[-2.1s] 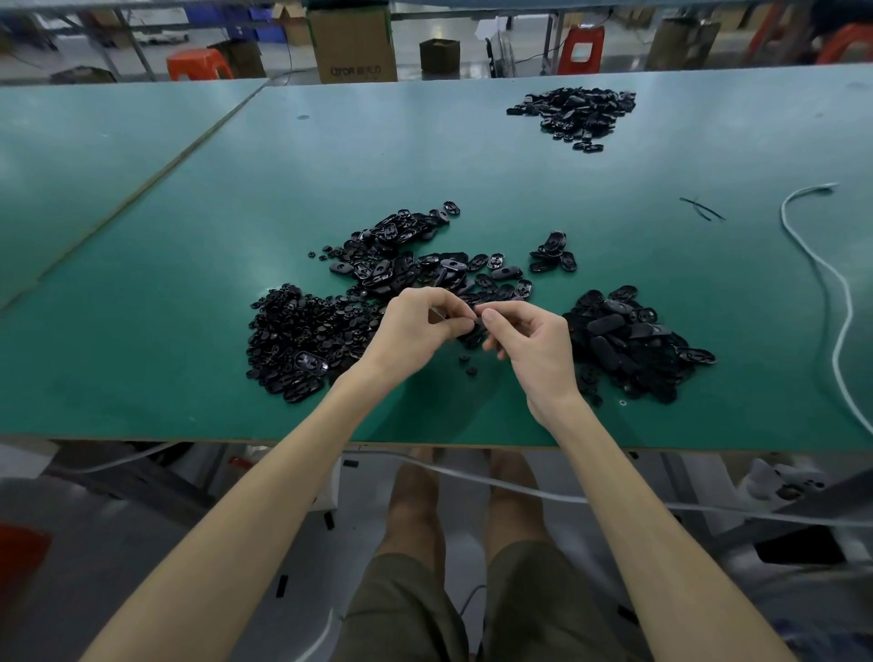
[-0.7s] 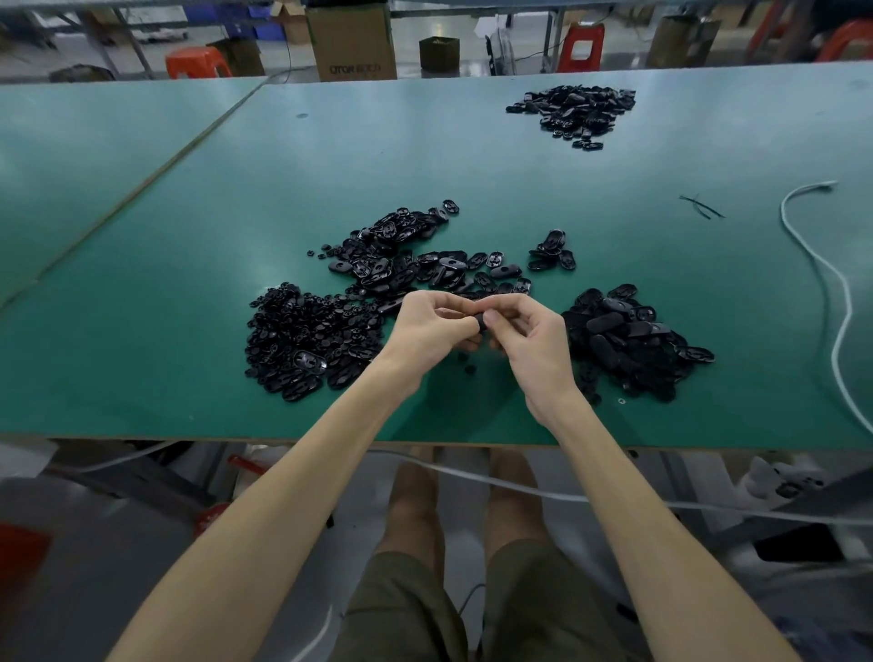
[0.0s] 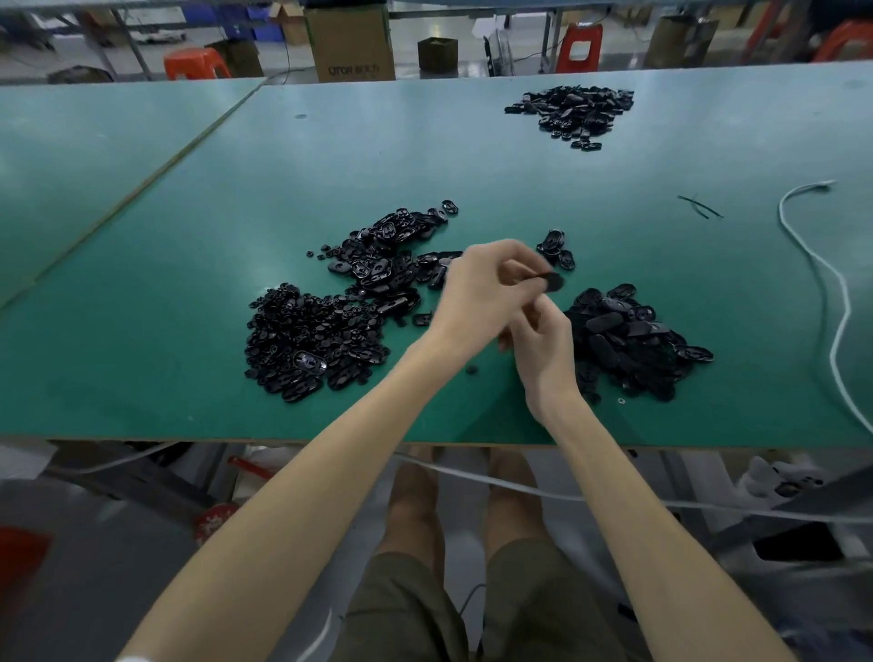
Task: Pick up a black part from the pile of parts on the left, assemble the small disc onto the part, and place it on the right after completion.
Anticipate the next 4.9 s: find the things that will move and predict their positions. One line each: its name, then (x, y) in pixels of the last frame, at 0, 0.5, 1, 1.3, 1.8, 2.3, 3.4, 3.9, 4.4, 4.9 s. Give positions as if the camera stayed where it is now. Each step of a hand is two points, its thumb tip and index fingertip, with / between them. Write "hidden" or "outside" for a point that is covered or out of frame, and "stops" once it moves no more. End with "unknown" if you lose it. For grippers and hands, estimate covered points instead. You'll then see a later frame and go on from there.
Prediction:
black oval plastic part: (551, 281) (604, 319) stops
black oval plastic part: hidden hidden (491, 307) (492, 312) (481, 309) (480, 313) (477, 318) (474, 318) (477, 301) (478, 295)
left hand: (536, 288)/(544, 275) (586, 288)/(608, 290) (484, 296)/(483, 293) (488, 299)/(485, 295) (375, 312)/(359, 309) (362, 307)/(356, 311) (385, 315)/(382, 323) (408, 310)/(408, 312) (454, 312)/(450, 303) (478, 313)/(470, 305)
right hand: (515, 311)/(501, 305) (509, 333)/(502, 320) (512, 313)/(500, 305) (511, 304)/(511, 293) (498, 313)/(492, 303) (497, 315)/(490, 306) (492, 317)/(489, 310) (490, 317)/(485, 307) stops

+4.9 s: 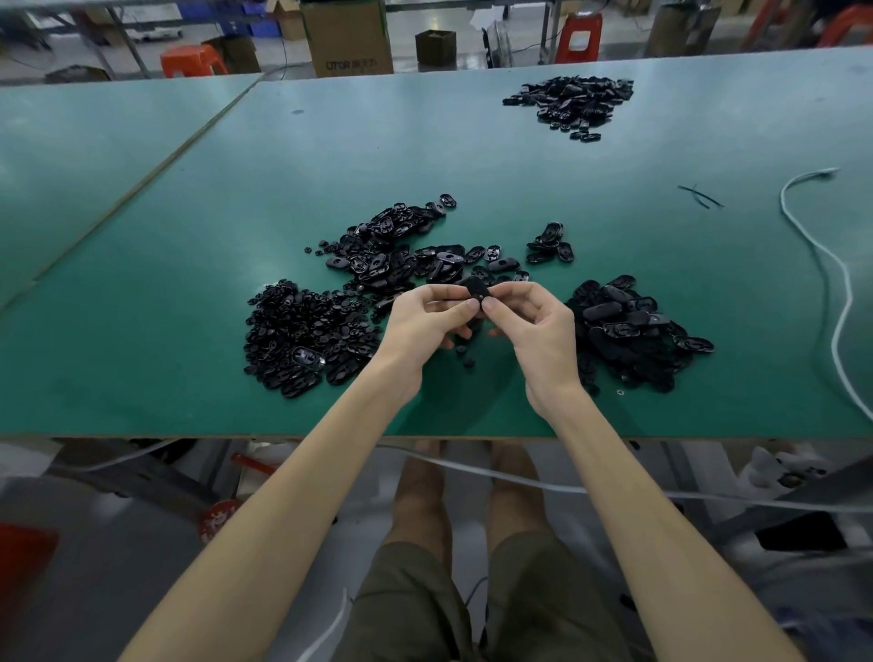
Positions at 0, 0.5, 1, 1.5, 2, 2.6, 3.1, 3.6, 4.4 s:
black oval plastic part: (476, 288) (469, 290) (471, 308) (475, 312) (475, 315) (470, 321) (473, 321) (484, 297) (600, 311)
left hand: (475, 306)/(467, 298) (471, 305)/(465, 303) (474, 316)/(470, 308) (468, 321)/(465, 314) (468, 323)/(466, 313) (464, 331)/(463, 318) (465, 333)/(465, 320) (470, 309)/(470, 296) (506, 269)/(527, 261)
right hand: (486, 304)/(491, 295) (479, 309)/(483, 298) (488, 300)/(485, 295) (482, 305)/(480, 299) (482, 304)/(480, 301) (474, 308)/(474, 307) (477, 308)/(478, 308) (502, 293)/(494, 292) (500, 311)/(489, 317)

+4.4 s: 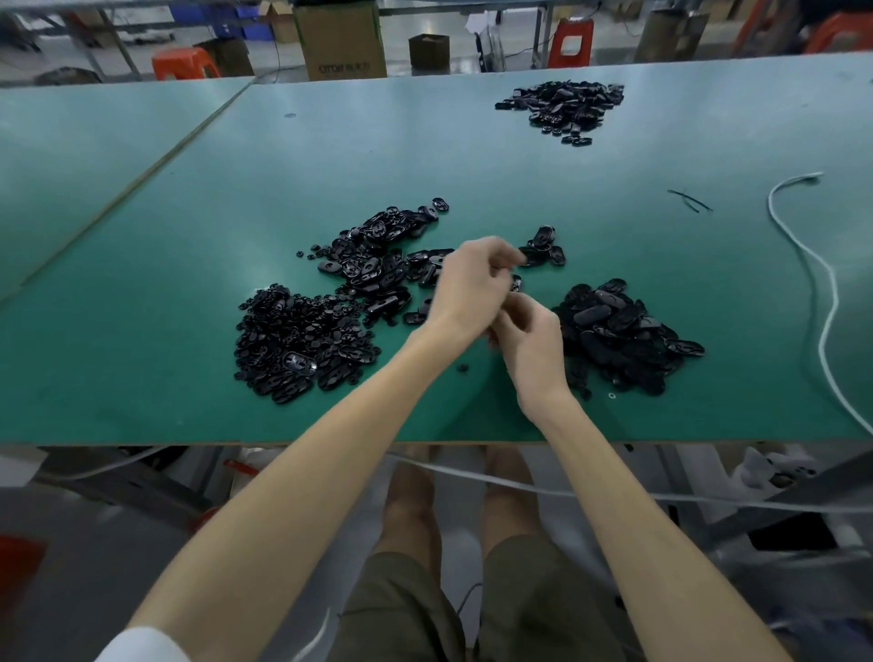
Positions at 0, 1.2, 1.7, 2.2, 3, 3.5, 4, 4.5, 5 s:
left hand: (498, 273)/(519, 265) (370, 285)/(375, 279) (360, 293)/(358, 295) (447, 300)/(451, 299) (462, 303)/(461, 301) (472, 302)/(472, 305) (470, 303)/(477, 307) (470, 301)/(469, 309) (470, 307)/(461, 303)
right hand: (492, 315)/(481, 321) (485, 312)/(488, 299) (481, 313)/(486, 299) (475, 315)/(485, 299) (480, 311)/(486, 299) (480, 315)/(486, 307) (476, 315)/(487, 312) (479, 309)/(485, 312) (486, 295)/(482, 310)

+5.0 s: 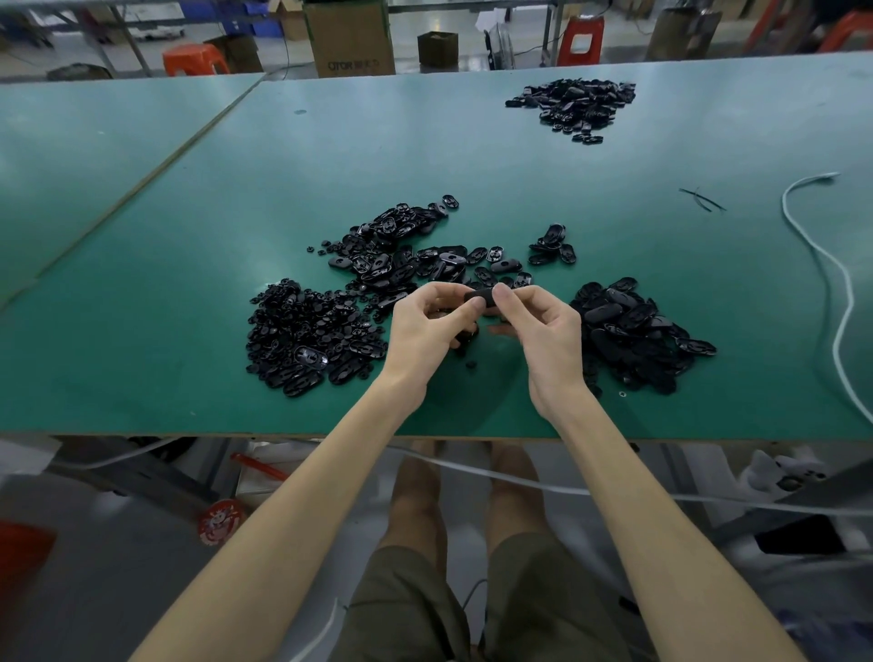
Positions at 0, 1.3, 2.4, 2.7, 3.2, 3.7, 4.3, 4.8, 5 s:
right hand: (497, 292)/(492, 306) (485, 303)/(485, 308) (484, 306)/(484, 312) (484, 306)/(484, 313) (484, 310)/(485, 315) (488, 310)/(489, 316) (489, 308)/(490, 314) stops

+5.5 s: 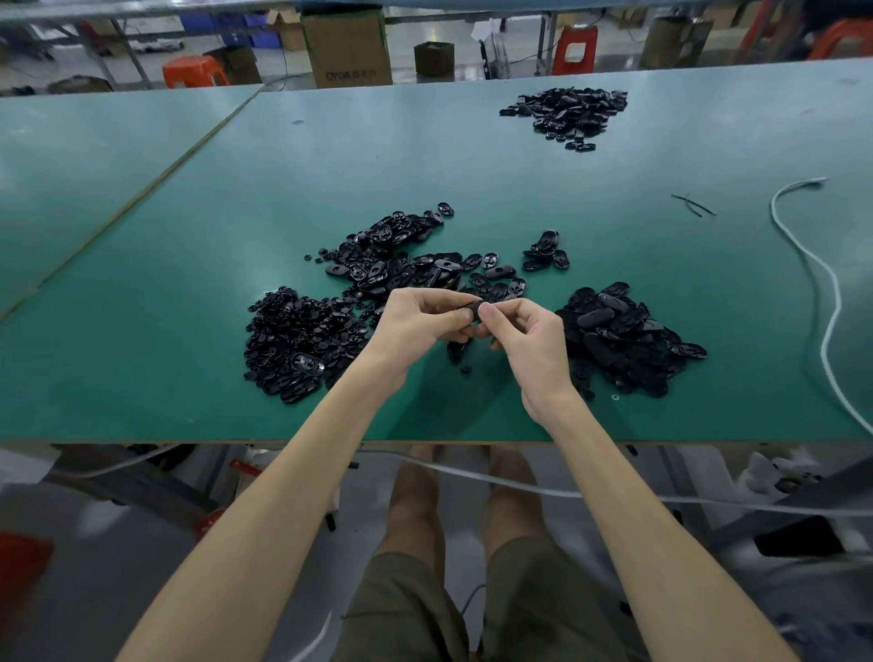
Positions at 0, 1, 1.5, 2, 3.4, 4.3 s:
black oval plastic part: (475, 311) (627, 317) stops
left hand: (467, 319)/(475, 307) (500, 282)/(520, 274) (457, 292)/(463, 290) (436, 310)/(447, 298) (455, 319)/(451, 305) (453, 313)/(453, 309)

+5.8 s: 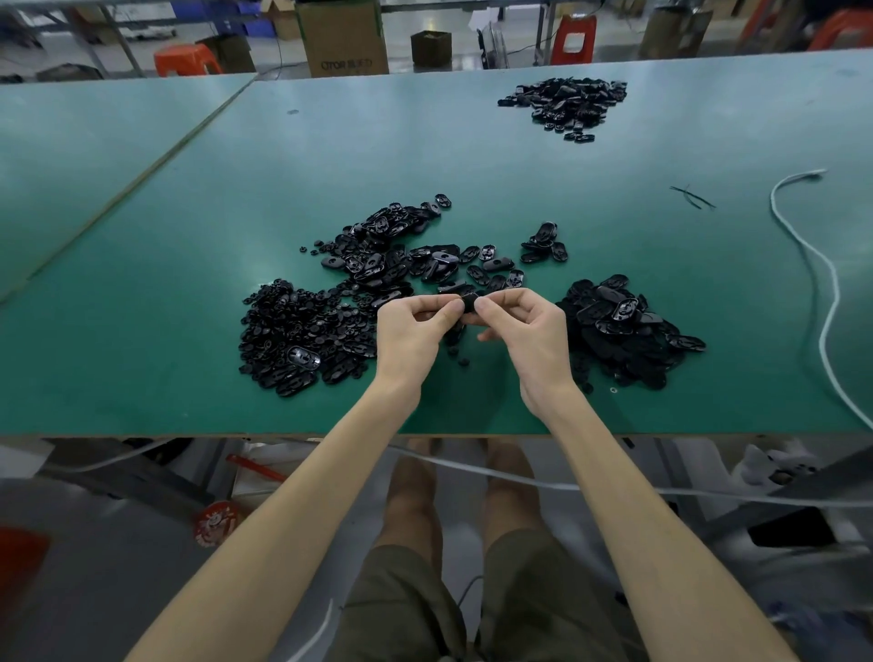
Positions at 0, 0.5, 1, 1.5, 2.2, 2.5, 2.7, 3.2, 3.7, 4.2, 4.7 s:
black oval plastic part: (469, 302) (468, 301) (468, 298) (459, 296) (472, 304) (471, 309) (470, 310) (467, 313) (471, 313) (480, 278) (601, 318)
left hand: (459, 302)/(459, 301) (456, 302)/(457, 302) (460, 301)/(456, 300) (457, 299)/(443, 279) (464, 311)/(476, 292) (461, 319)/(471, 298) (461, 322)/(467, 300) (460, 323)/(466, 306) (464, 324)/(472, 307) (469, 289)/(476, 270) (541, 261)/(556, 241)
right hand: (477, 304)/(483, 306) (478, 304)/(484, 308) (476, 303)/(485, 292) (467, 310)/(474, 295) (484, 300)/(485, 293) (479, 304)/(485, 298) (477, 305)/(485, 299) (474, 307)/(481, 303) (477, 308)/(485, 304) (500, 297)/(491, 293) (494, 316)/(488, 319)

